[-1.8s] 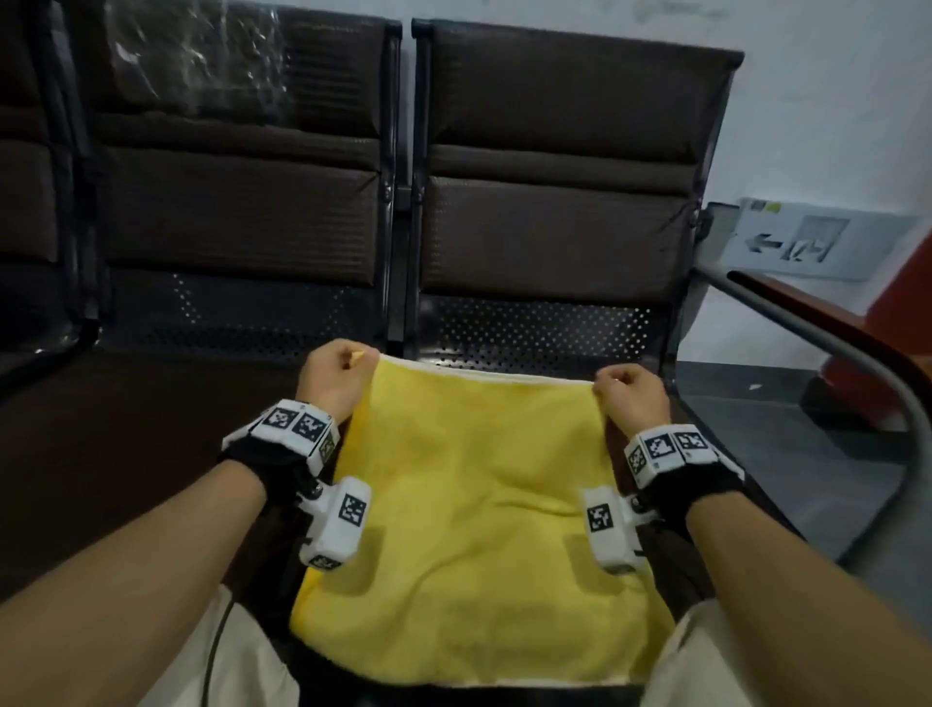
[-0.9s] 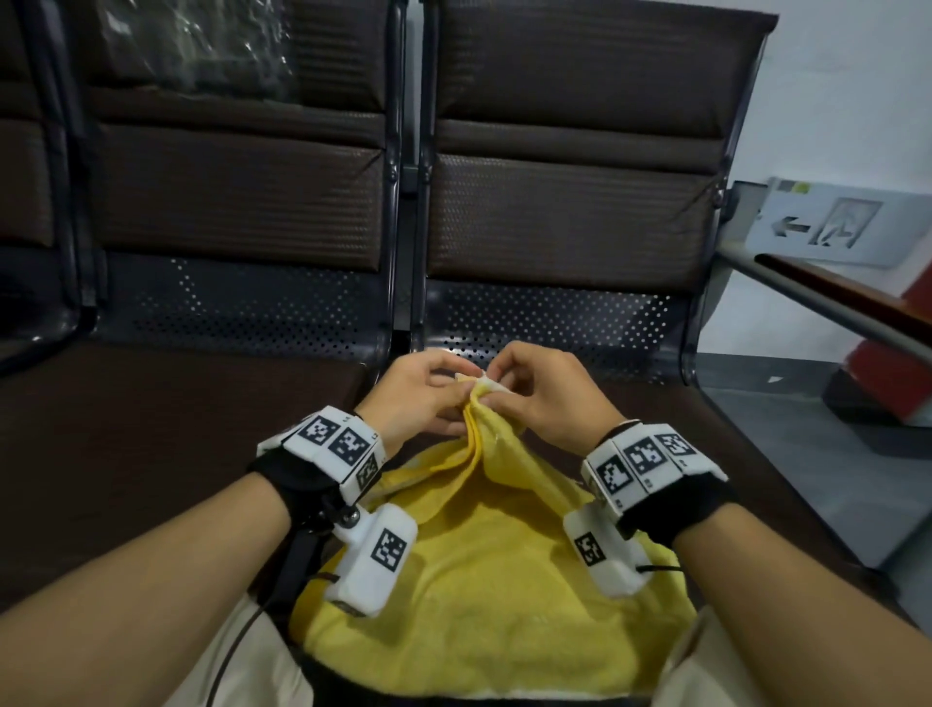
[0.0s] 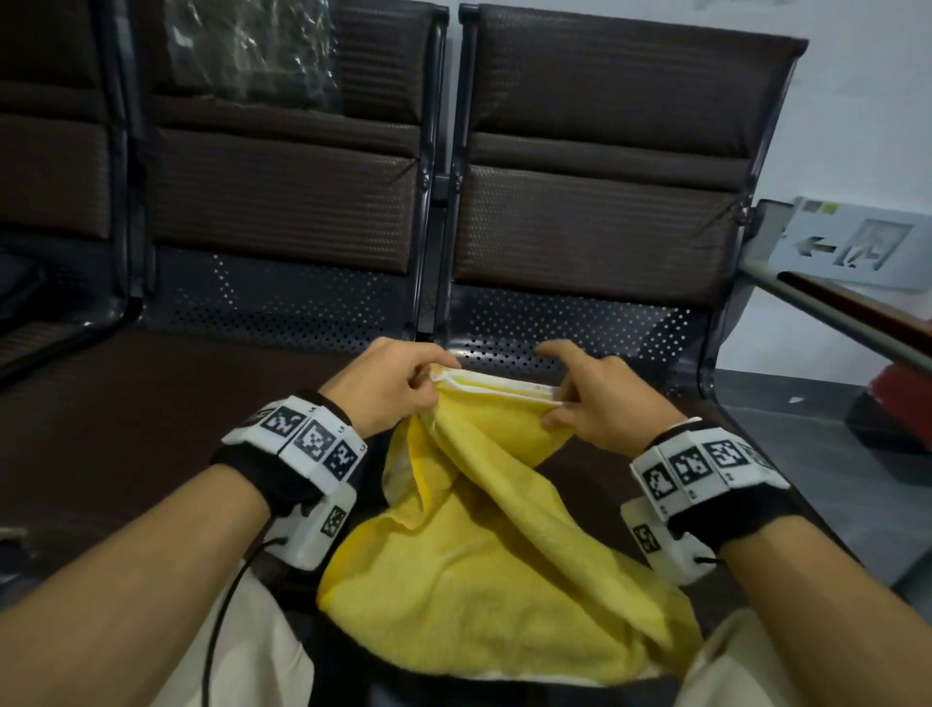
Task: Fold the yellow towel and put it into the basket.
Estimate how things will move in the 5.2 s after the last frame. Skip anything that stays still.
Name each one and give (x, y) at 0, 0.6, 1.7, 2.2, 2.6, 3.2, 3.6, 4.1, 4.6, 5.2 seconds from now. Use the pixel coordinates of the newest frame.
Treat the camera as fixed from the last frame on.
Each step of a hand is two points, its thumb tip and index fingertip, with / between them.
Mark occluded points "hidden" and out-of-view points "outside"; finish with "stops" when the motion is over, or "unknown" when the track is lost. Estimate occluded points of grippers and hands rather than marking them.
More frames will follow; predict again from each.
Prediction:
yellow towel: (495, 539) (517, 457) (561, 423) (565, 318) (537, 535) (531, 558) (529, 550) (524, 545) (523, 552) (532, 529)
left hand: (431, 382)/(463, 365) (447, 247)/(464, 244) (484, 256)/(498, 260) (484, 211)/(518, 197) (468, 595)/(492, 607) (514, 406)/(524, 393) (511, 409)/(499, 417) (479, 418)/(469, 426) (488, 418)/(503, 399) (508, 399)/(522, 411)
right hand: (541, 420)/(533, 363) (583, 249)/(603, 230) (629, 264)/(635, 263) (649, 251)/(644, 231) (604, 631)/(585, 619) (604, 442)/(604, 433) (592, 427)/(586, 430) (586, 412)/(578, 418) (567, 449)/(569, 437) (599, 402)/(584, 399)

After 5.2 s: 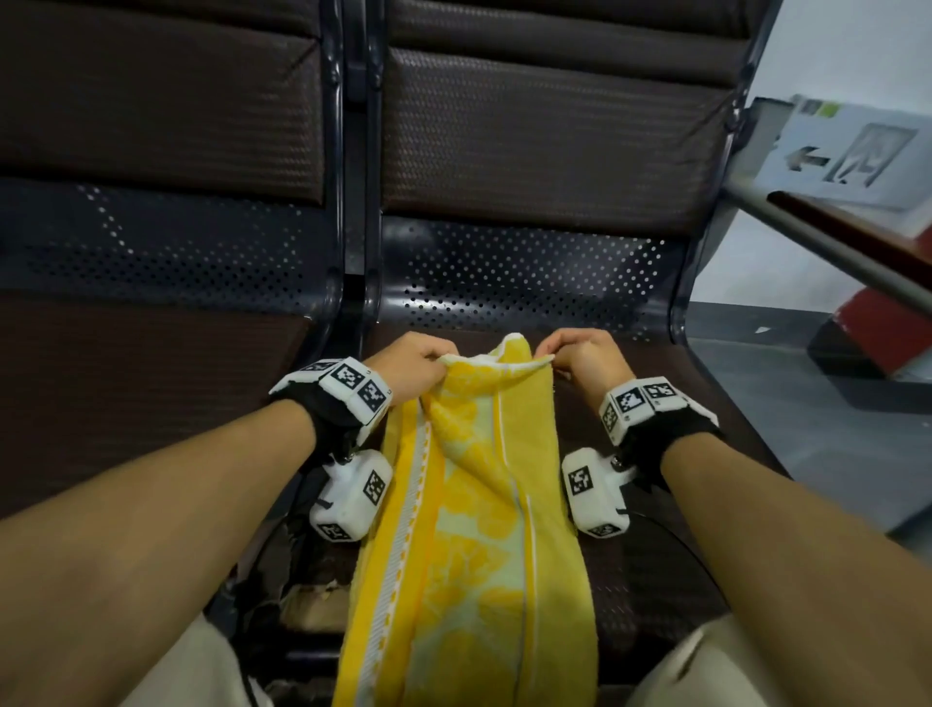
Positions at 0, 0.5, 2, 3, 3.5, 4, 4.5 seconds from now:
yellow towel: (473, 522) (473, 540) (462, 557) (452, 579) (446, 579) (478, 513) (471, 432)
left hand: (444, 366)/(460, 383) (446, 412)/(478, 419) (365, 501)/(376, 481) (381, 602)/(340, 590) (369, 540)/(336, 527) (343, 563)/(396, 458) (357, 440)/(398, 433)
right hand: (555, 364)/(536, 364) (511, 356)/(530, 403) (502, 521)/(503, 468) (558, 613)/(591, 606) (514, 644)/(541, 553) (598, 515)/(567, 457) (548, 365)/(541, 376)

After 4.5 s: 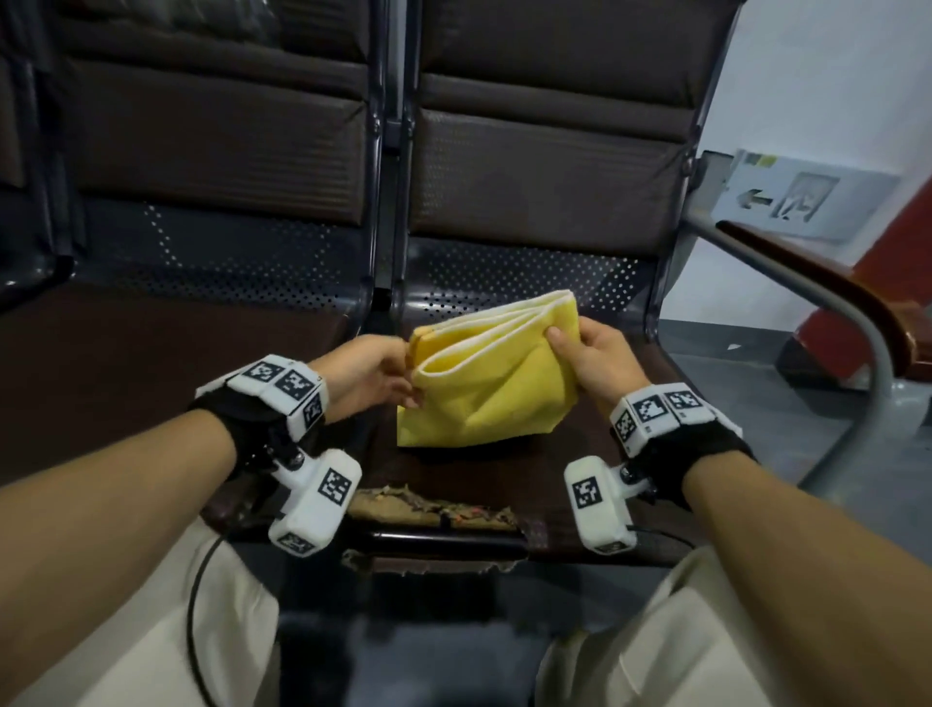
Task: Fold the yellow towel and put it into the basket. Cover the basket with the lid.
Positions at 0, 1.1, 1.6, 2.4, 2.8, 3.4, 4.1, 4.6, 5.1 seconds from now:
yellow towel: (489, 373) (473, 408) (463, 418) (463, 429) (465, 429) (474, 385) outside outside outside
left hand: (411, 374)/(439, 371) (427, 370)/(430, 382) (420, 400)/(423, 347) (430, 407)/(435, 405) (430, 401)/(432, 393) (494, 396)/(500, 354) outside outside outside
right hand: (545, 328)/(539, 337) (514, 356)/(520, 354) (499, 468)/(492, 419) (510, 434)/(511, 423) (504, 414)/(533, 423) (515, 343)/(522, 323) outside outside outside

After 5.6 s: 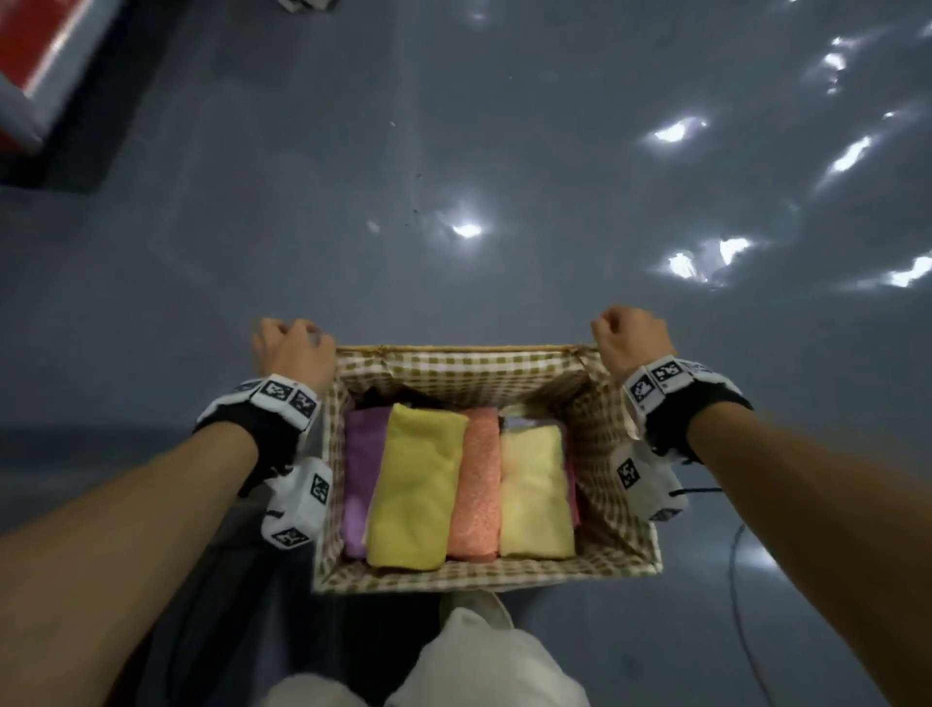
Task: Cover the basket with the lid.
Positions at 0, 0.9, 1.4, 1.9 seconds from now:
woven wicker basket lid: (466, 348) (470, 275) (490, 326) (474, 463)
left hand: (318, 332)/(311, 337) (351, 318)/(333, 302) (268, 332)/(305, 344) (329, 486)/(319, 479)
right hand: (601, 318)/(602, 336) (580, 330)/(599, 328) (705, 328)/(642, 334) (639, 499)/(649, 482)

